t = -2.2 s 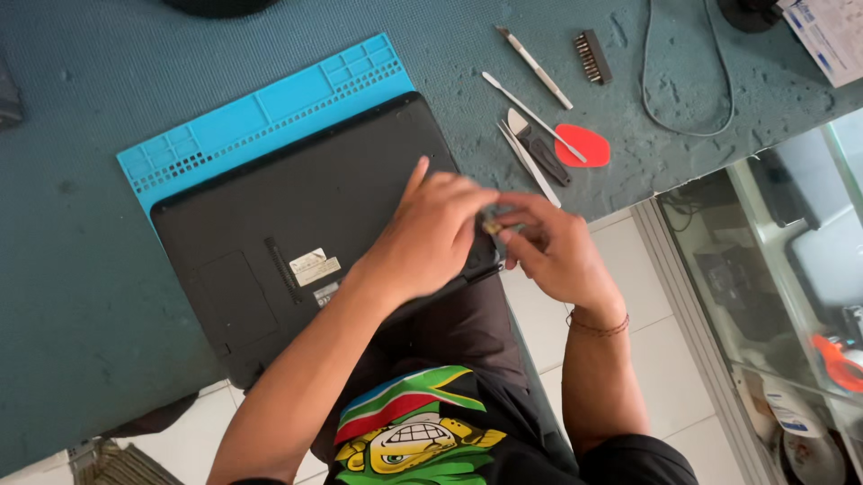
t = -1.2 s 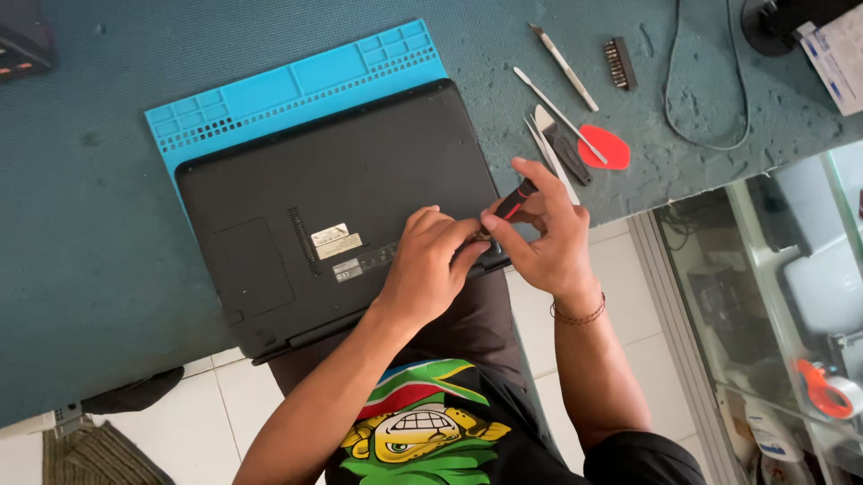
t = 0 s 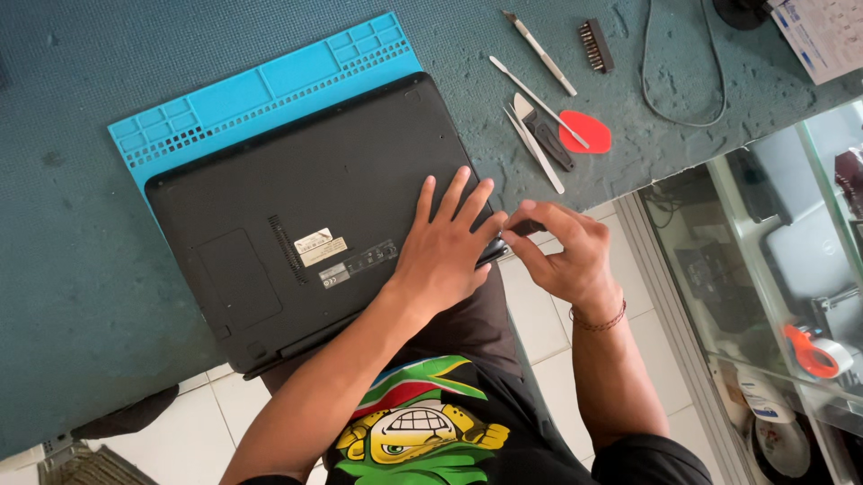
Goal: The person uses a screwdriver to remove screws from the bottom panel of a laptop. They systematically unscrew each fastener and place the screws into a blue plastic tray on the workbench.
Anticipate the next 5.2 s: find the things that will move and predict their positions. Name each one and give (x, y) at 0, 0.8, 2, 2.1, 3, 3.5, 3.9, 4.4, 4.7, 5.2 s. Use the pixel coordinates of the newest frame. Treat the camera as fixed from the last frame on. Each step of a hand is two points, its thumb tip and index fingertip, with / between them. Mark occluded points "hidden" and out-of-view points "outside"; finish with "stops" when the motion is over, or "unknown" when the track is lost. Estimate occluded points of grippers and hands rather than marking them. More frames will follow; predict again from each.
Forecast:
left hand: (483, 267)/(500, 217) (483, 269)/(496, 220) (485, 266)/(490, 197) stops
right hand: (503, 228)/(522, 202) (500, 233)/(504, 206) (512, 228)/(533, 227) (512, 234)/(528, 232) (506, 243)/(519, 234) (502, 231)/(513, 217) (503, 225)/(512, 211) (507, 225)/(512, 212) (497, 226)/(505, 207) (503, 221)/(517, 200)

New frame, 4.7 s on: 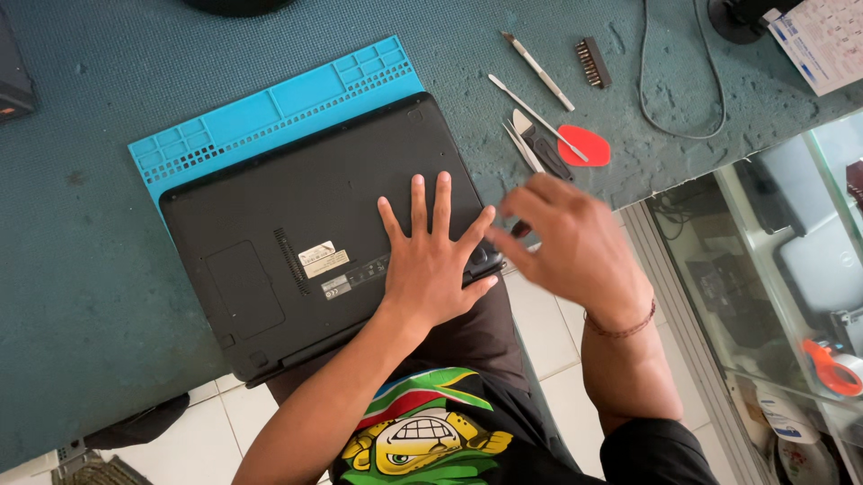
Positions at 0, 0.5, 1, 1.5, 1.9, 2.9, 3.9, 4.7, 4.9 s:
black and red screwdriver: (520, 230) (524, 229) (524, 231) (519, 233) (521, 233) (528, 230) (533, 230) (475, 219) (463, 222)
left hand: (489, 280)/(492, 209) (489, 280)/(491, 209) (490, 280)/(492, 209) (490, 279)/(491, 208) (490, 279)/(491, 208) (489, 280)/(491, 209) (488, 280)/(491, 208) (424, 251)/(421, 244) (409, 253)/(406, 246)
right hand: (495, 237)/(502, 219) (501, 232)/(514, 212) (509, 234)/(515, 217) (499, 239)/(508, 224) (504, 241)/(519, 226) (512, 237)/(521, 222) (518, 231)/(525, 217) (490, 197)/(496, 199) (474, 204)/(481, 204)

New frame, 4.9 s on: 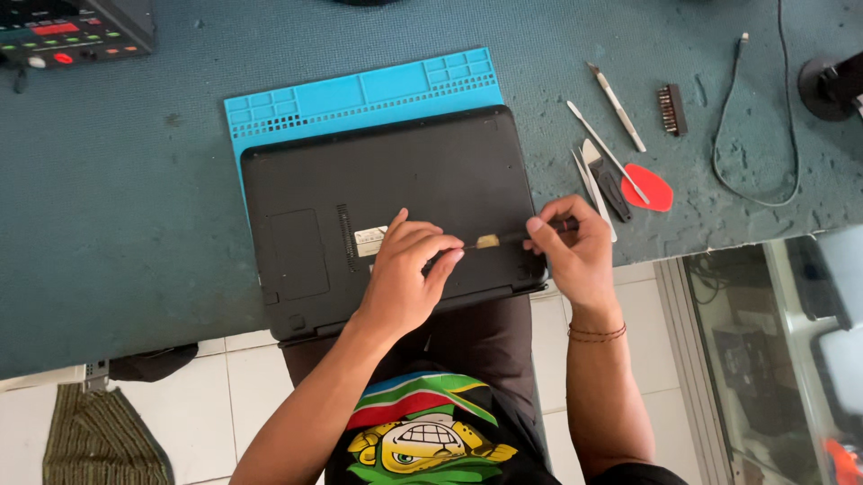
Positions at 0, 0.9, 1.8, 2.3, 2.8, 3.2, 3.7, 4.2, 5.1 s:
black and red screwdriver: (519, 236) (513, 245) (471, 227) (433, 270) (355, 296) (344, 300) (345, 301) (353, 293) (338, 306)
left hand: (462, 254)/(461, 247) (464, 253)/(467, 249) (438, 243)/(444, 238) (407, 286)/(413, 285) (346, 304)/(351, 300) (346, 309)/(351, 302) (345, 304)/(355, 301) (346, 305)/(355, 300) (354, 319)/(353, 294)
right hand: (533, 221)/(539, 223) (499, 235)/(508, 240) (483, 218)/(497, 209) (438, 262)/(463, 253) (328, 292)/(336, 291) (326, 305)/(327, 302) (317, 295)/(325, 300) (334, 288)/(336, 288) (323, 321)/(333, 329)

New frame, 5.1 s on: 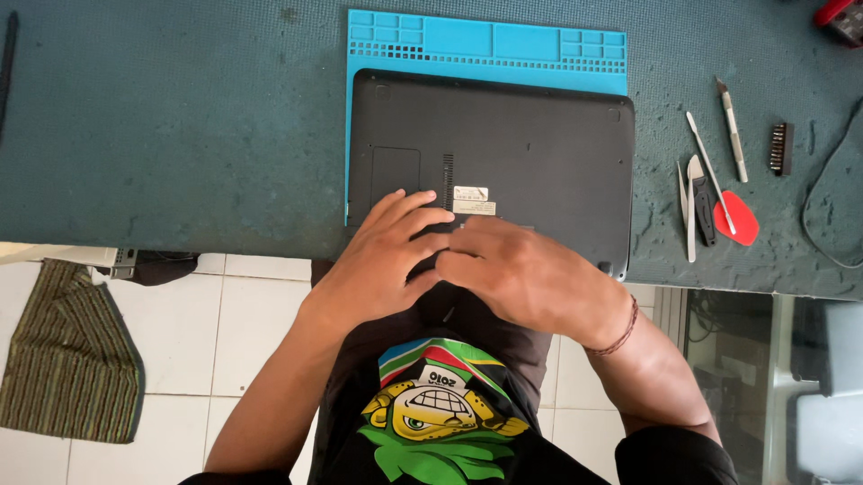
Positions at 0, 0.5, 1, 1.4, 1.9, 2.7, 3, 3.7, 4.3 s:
right hand: (450, 266)/(455, 277) (454, 262)/(465, 259) (457, 261)/(469, 258) (450, 257)/(460, 264) (454, 247)/(473, 248) (453, 245)/(472, 251) (447, 253)/(468, 249) (441, 269)/(454, 260) (451, 259)/(460, 263)

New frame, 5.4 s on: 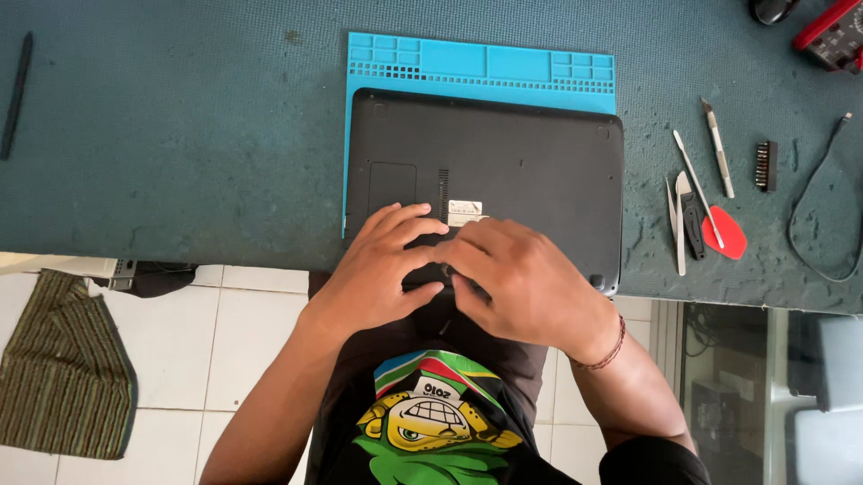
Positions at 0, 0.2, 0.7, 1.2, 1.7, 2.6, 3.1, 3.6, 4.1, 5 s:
black and red screwdriver: (452, 271) hidden hidden hidden hidden (466, 270) (529, 241) (512, 245) (508, 246) (434, 261)
left hand: (441, 288)/(443, 263) (442, 287)/(446, 260) (440, 287)/(443, 260) (442, 289)/(438, 268) (442, 287)/(437, 264) (437, 289)/(444, 260) (449, 277)/(448, 257) (452, 254)/(455, 253) (466, 261)/(471, 255) (413, 268)/(407, 256)
right hand: (446, 274)/(450, 270) (454, 259)/(456, 250) (441, 267)/(453, 266) (435, 264)/(438, 257) (449, 261)/(454, 270) (458, 262)/(461, 263) (543, 224)/(549, 228) (527, 221)/(527, 231) (514, 225)/(518, 235) (429, 258)/(437, 253)

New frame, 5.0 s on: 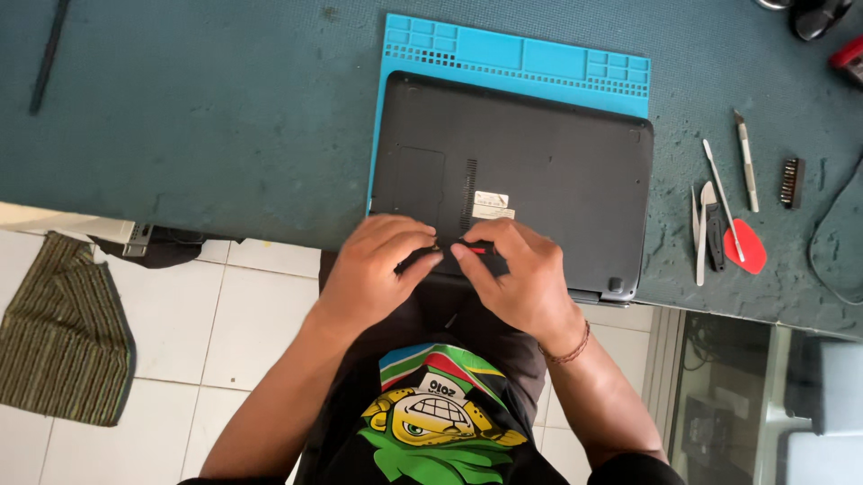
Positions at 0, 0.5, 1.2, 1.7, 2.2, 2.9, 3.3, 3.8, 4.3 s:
black and red screwdriver: (462, 249) (405, 258) (356, 251) hidden hidden hidden hidden hidden hidden
left hand: (440, 255)/(435, 242) (402, 294)/(398, 232) (365, 283)/(382, 221) (376, 285)/(382, 222) (376, 286)/(379, 227) (380, 285)/(386, 222) (381, 279)/(386, 225) (396, 287)/(389, 230) (387, 284)/(392, 211)
right hand: (458, 246)/(468, 241) (397, 249)/(402, 250) (355, 242)/(372, 244) (348, 263)/(359, 270) (346, 260)/(361, 253) (348, 272)/(357, 258) (342, 259)/(356, 251) (339, 252)/(356, 254) (345, 258)/(361, 262)

